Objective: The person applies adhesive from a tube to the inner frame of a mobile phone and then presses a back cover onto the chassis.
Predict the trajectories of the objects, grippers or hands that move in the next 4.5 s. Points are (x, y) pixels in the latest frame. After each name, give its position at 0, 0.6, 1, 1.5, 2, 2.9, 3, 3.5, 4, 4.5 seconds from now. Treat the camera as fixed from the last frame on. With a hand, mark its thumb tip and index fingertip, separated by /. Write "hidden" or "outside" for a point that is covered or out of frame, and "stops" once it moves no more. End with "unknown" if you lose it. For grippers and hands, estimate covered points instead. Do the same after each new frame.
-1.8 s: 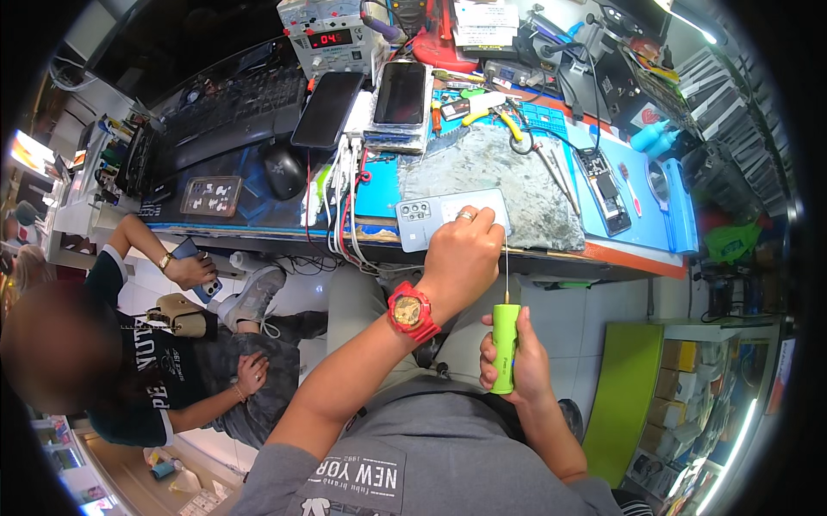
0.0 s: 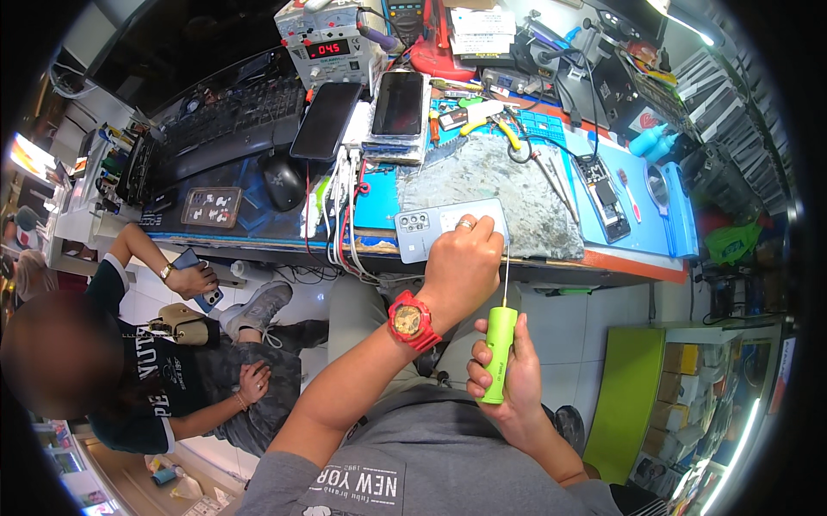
light blue phone back cover: (451, 227) (450, 228) (450, 228) (451, 224) (451, 226) (460, 222) (459, 222) (456, 218) (453, 217) (469, 213)
green rotary glue remover tool: (498, 352) (509, 346) (513, 343) (515, 337) (509, 325) (532, 345) (534, 340) (526, 293) (528, 282) (537, 308)
left hand: (494, 253)/(487, 254) (491, 252)/(491, 250) (492, 253)/(489, 250) (486, 255)/(488, 250) (481, 262)/(488, 253) (470, 274)/(486, 256) (459, 272)/(476, 254) (473, 266)/(477, 236) (474, 251)/(473, 243) (485, 247)/(481, 242)
right hand: (527, 315)/(481, 324) (532, 308)/(491, 322) (533, 303)/(493, 319) (537, 295)/(495, 311) (533, 284)/(490, 300) (544, 316)/(524, 319) (537, 314)/(525, 318) (516, 255)/(516, 280) (518, 247)/(524, 272) (552, 266)/(536, 284)

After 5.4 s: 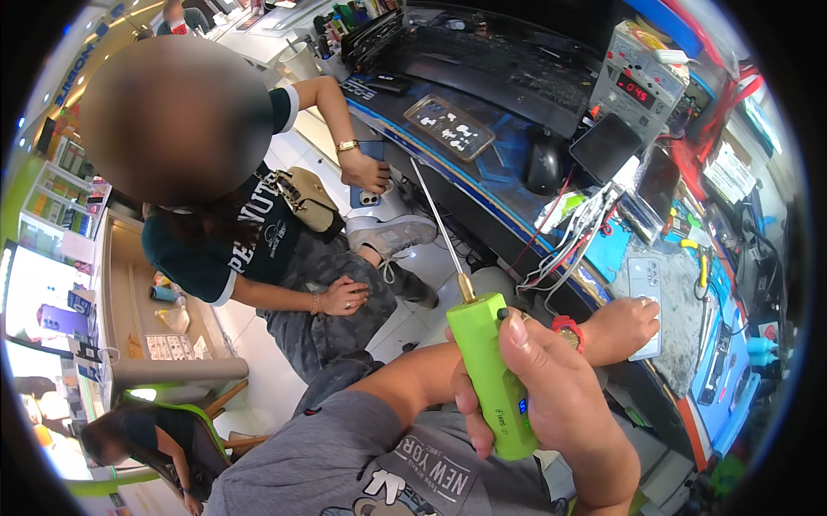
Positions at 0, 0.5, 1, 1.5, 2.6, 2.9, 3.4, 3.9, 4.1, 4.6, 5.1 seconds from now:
light blue phone back cover: (645, 307) (645, 309) (644, 310) (648, 311) (647, 335) (643, 335) (638, 335) (629, 352) (614, 359) (592, 373) (593, 378)
green rotary glue remover tool: (492, 374) (628, 431) (608, 444) (658, 416) (694, 354) stops
left hand: (635, 336)/(635, 332) (634, 341)/(638, 332) (628, 326)/(633, 322) (637, 328)/(640, 323) (620, 366)/(616, 369) (618, 355)/(611, 358) (598, 360)/(594, 356) (592, 369)/(582, 386) (597, 352)/(578, 366) (614, 308)/(603, 323) (600, 341)/(603, 325)
right hand: (511, 316)/(472, 351) (657, 415)/(634, 401) (641, 432)/(619, 418) (656, 411)/(659, 405) (643, 373)/(634, 374) (619, 376)/(610, 377) (606, 375)/(605, 369) (635, 374)/(623, 368) (618, 379)/(608, 374) (594, 394)/(585, 389) (599, 395)/(586, 391)

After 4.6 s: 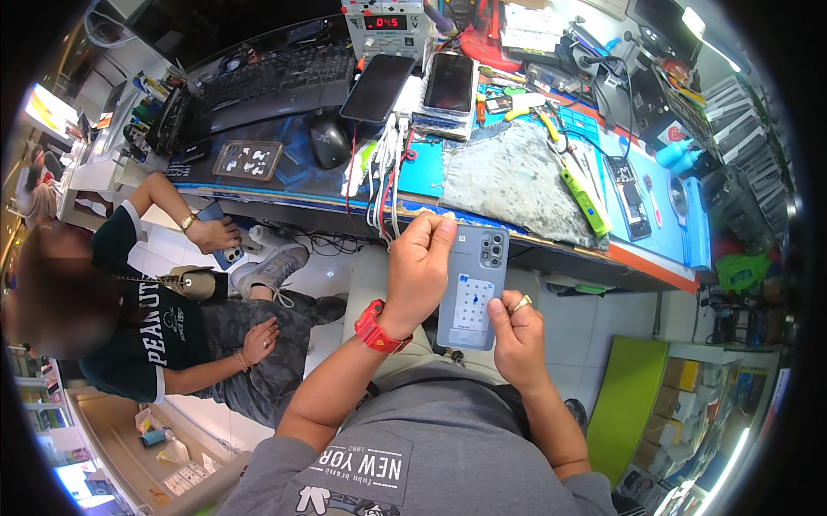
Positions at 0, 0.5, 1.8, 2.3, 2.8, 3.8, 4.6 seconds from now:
light blue phone back cover: (473, 286) (479, 289) (471, 300) (471, 298) (442, 258) (446, 264) (455, 267)
left hand: (447, 218)/(451, 237) (453, 254)/(453, 239) (465, 287)/(448, 304) (465, 283)/(451, 302) (421, 244)/(439, 250) (430, 266)/(445, 267) (466, 288)/(483, 298)
right hand: (492, 302)/(484, 302) (500, 300)/(487, 304) (494, 292)/(493, 299) (505, 287)/(501, 296) (506, 307)/(495, 305) (495, 306)/(483, 314) (498, 298)/(486, 309)

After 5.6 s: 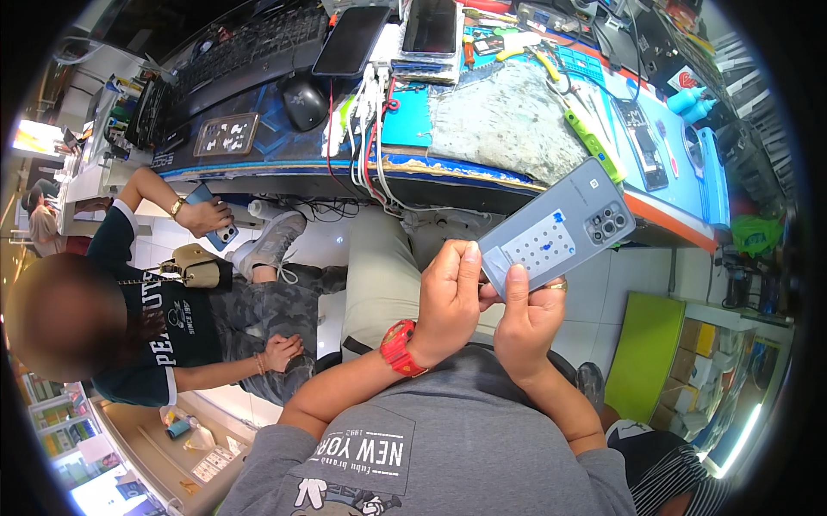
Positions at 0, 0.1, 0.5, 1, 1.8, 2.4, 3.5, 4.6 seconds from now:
light blue phone back cover: (556, 230) (559, 231) (553, 223) (536, 228) (489, 254) (484, 221) (483, 205) (481, 205)
green rotary glue remover tool: (593, 146) (593, 146) (593, 146) (593, 146) (593, 146) (593, 146) (574, 212) (570, 202)
left hand: (477, 250)/(481, 262) (475, 247)/(475, 258) (451, 230)/(454, 223) (444, 203)/(444, 215) (483, 160)/(480, 181) (485, 197)/(488, 212) (483, 178)/(475, 199) (482, 178)/(470, 200)
right hand: (517, 267)/(505, 263) (519, 267)/(506, 262) (530, 259)/(525, 252) (516, 266)/(513, 262) (479, 303)/(471, 291) (517, 245)/(529, 241) (565, 221)/(582, 196) (561, 213)/(579, 186)

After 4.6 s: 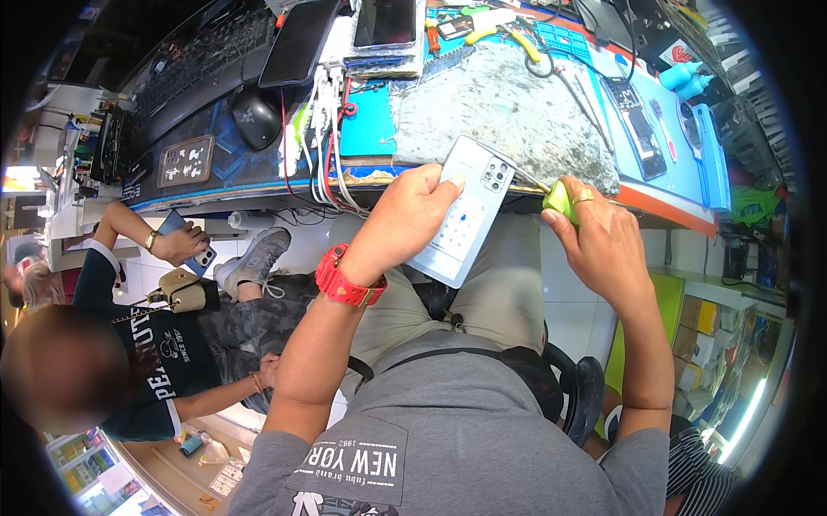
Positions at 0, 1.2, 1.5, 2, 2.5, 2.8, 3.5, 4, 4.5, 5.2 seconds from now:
green rotary glue remover tool: (560, 205) (559, 203) (557, 202) (576, 217) (574, 215) (568, 207) (554, 194) stops
right hand: (550, 214)/(569, 180) (548, 213)/(568, 181) (548, 212)/(567, 180) (565, 226)/(583, 194) (563, 225)/(582, 191) (556, 218)/(576, 185) (546, 205)/(566, 171) stops

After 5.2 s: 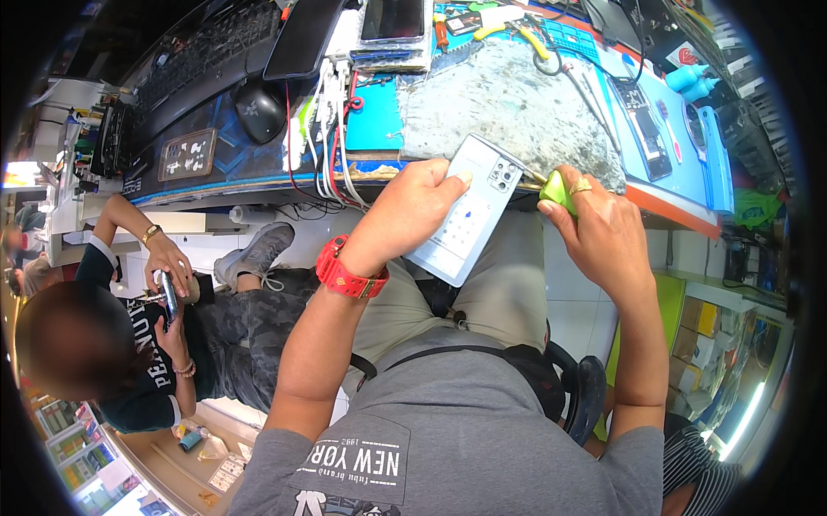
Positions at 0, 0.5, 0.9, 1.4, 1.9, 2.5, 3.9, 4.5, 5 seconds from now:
light blue phone back cover: (465, 210) (465, 209) (468, 209) (469, 238) (461, 178) (484, 136) (480, 161) stops
green rotary glue remover tool: (557, 192) (561, 193) (579, 189) (583, 232) (572, 296) (519, 335) (586, 181) (582, 200) (582, 197)
left hand: (464, 181)/(458, 199) (463, 181)/(457, 199) (464, 182)/(459, 199) (465, 214)/(465, 227) (474, 155)/(457, 137) (509, 213)/(518, 231) (472, 196)/(487, 167) stops
right hand: (547, 205)/(567, 170) (551, 204)/(570, 171) (564, 193)/(574, 172) (582, 211)/(562, 210) (579, 273)/(561, 258) (532, 315)/(493, 301) (580, 196)/(591, 156) (572, 209)/(588, 172) (575, 206)/(591, 170)

